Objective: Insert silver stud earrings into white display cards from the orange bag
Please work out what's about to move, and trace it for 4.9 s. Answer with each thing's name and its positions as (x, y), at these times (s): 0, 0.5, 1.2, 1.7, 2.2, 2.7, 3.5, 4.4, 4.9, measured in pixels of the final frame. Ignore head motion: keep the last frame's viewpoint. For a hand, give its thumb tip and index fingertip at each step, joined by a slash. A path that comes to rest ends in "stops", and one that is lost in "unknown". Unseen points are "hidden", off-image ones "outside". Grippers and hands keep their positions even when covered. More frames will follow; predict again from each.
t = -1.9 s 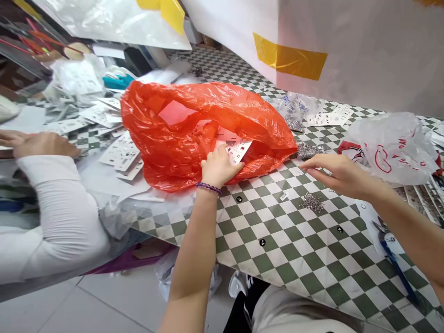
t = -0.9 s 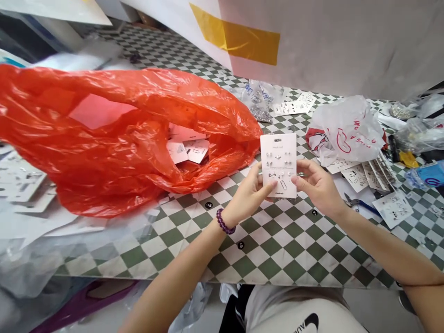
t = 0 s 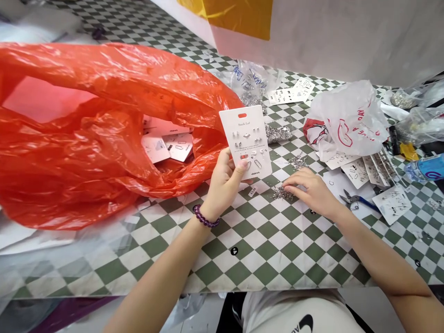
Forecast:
white earring display card: (246, 142) (248, 146) (260, 157) (279, 171) (287, 171) (284, 170) (255, 152) (273, 157) (265, 181)
left hand: (249, 159)/(242, 149) (251, 162)/(245, 151) (260, 168)/(256, 160) (276, 188)/(276, 174) (280, 196)/(286, 179) (272, 185)/(279, 174) (248, 162)/(249, 157) (267, 178)/(269, 164) (269, 195)/(267, 188)
right hand: (287, 186)/(281, 189) (307, 186)/(299, 185) (312, 195)/(306, 199) (294, 195)/(284, 197) (284, 191)/(284, 194) (287, 187)/(287, 182) (276, 184)/(279, 188) (293, 177)/(289, 179) (289, 182)/(286, 187)

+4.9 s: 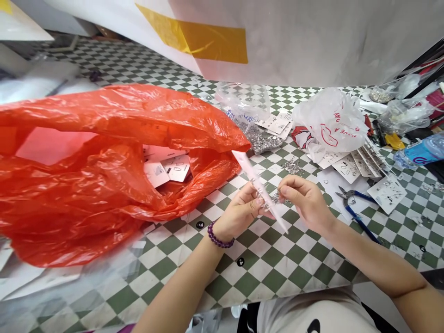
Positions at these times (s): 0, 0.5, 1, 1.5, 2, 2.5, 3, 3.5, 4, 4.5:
white earring display card: (259, 189) (252, 201) (250, 205) (304, 268) (314, 267) (259, 167) (265, 177) (268, 178) (247, 169) (239, 170)
left hand: (264, 201)/(262, 195) (262, 217)/(258, 209) (269, 223)/(261, 215) (290, 245)/(291, 245) (293, 244)/(295, 241) (260, 188)/(259, 181) (263, 192)/(261, 183) (267, 193)/(264, 187) (265, 187)/(242, 172) (262, 185)/(252, 176)
right hand: (280, 186)/(280, 191) (272, 203)/(271, 211) (268, 211)/(271, 218) (289, 235)/(288, 234) (290, 232)/(290, 236) (293, 178)/(296, 181) (298, 184)/(294, 189) (285, 189)/(287, 188) (264, 183)/(264, 173) (301, 169)/(301, 173)

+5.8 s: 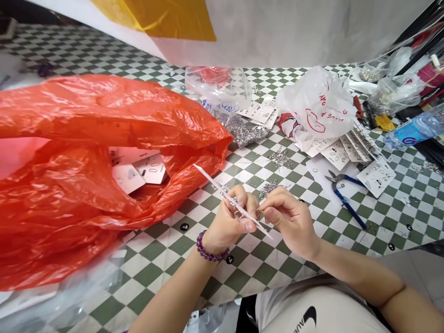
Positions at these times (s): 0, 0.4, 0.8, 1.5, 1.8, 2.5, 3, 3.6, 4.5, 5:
white earring display card: (232, 201) (229, 199) (234, 198) (232, 198) (234, 197) (237, 203) (238, 201) (240, 200) (255, 180) (245, 185)
left hand: (258, 228)/(237, 211) (252, 226)/(233, 211) (259, 229)/(239, 212) (256, 225)/(236, 211) (259, 222)/(236, 209) (265, 226)/(241, 213) (259, 226)/(242, 213) (255, 224)/(243, 212) (259, 189)/(258, 178) (249, 196)/(248, 191)
right hand: (263, 214)/(257, 215) (265, 214)/(259, 213) (261, 214)/(257, 219) (260, 216)/(257, 218) (261, 211)/(258, 215) (261, 216)/(254, 219) (262, 216)/(253, 223) (260, 220)/(256, 218) (273, 195)/(262, 191) (282, 206)/(271, 199)

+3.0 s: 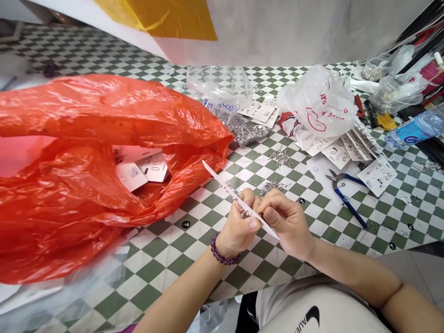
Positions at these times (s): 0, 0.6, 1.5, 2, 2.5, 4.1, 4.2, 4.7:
white earring display card: (239, 199) (240, 197) (255, 178) (246, 183) (220, 159) (235, 202) (236, 201) (240, 204)
left hand: (259, 223)/(243, 211) (256, 221)/(243, 210) (260, 187)/(259, 176) (249, 193)/(249, 189) (234, 182)/(234, 178) (263, 212)/(248, 213) (264, 208)/(248, 213) (259, 211)/(251, 214)
right hand: (262, 213)/(254, 220) (260, 217)/(257, 215) (274, 192)/(263, 189) (282, 203)/(271, 196) (291, 153)/(289, 156) (264, 208)/(261, 219) (265, 206)/(263, 219) (267, 206)/(264, 219)

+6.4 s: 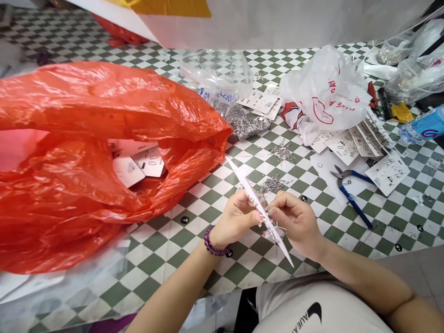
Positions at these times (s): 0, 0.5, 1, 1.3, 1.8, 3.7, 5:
white earring display card: (258, 205) (227, 222) (243, 212) (233, 217) (225, 227) (230, 237) (241, 178)
left hand: (268, 222)/(255, 212) (246, 225)/(248, 217) (256, 217)/(253, 220) (251, 219)/(248, 223) (253, 227)/(250, 224) (260, 236)/(259, 229) (257, 208)/(257, 208)
right hand: (267, 211)/(270, 220) (263, 216)/(267, 227) (268, 212)/(270, 222) (268, 216)/(266, 224) (270, 223)/(269, 230) (275, 233)/(270, 232) unknown

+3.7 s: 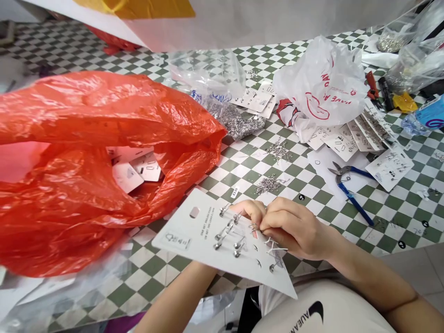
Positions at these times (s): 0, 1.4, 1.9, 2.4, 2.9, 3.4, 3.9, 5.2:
white earring display card: (223, 240) (232, 181) (240, 178) (243, 164) (258, 177) (248, 172) (243, 185) (250, 187)
left hand: (253, 238)/(253, 231) (248, 211)/(250, 210) (249, 210)/(251, 205) (245, 195)/(252, 177) (265, 211)/(267, 189) (262, 203)/(255, 184) (253, 214)/(253, 209) (256, 214)/(258, 206)

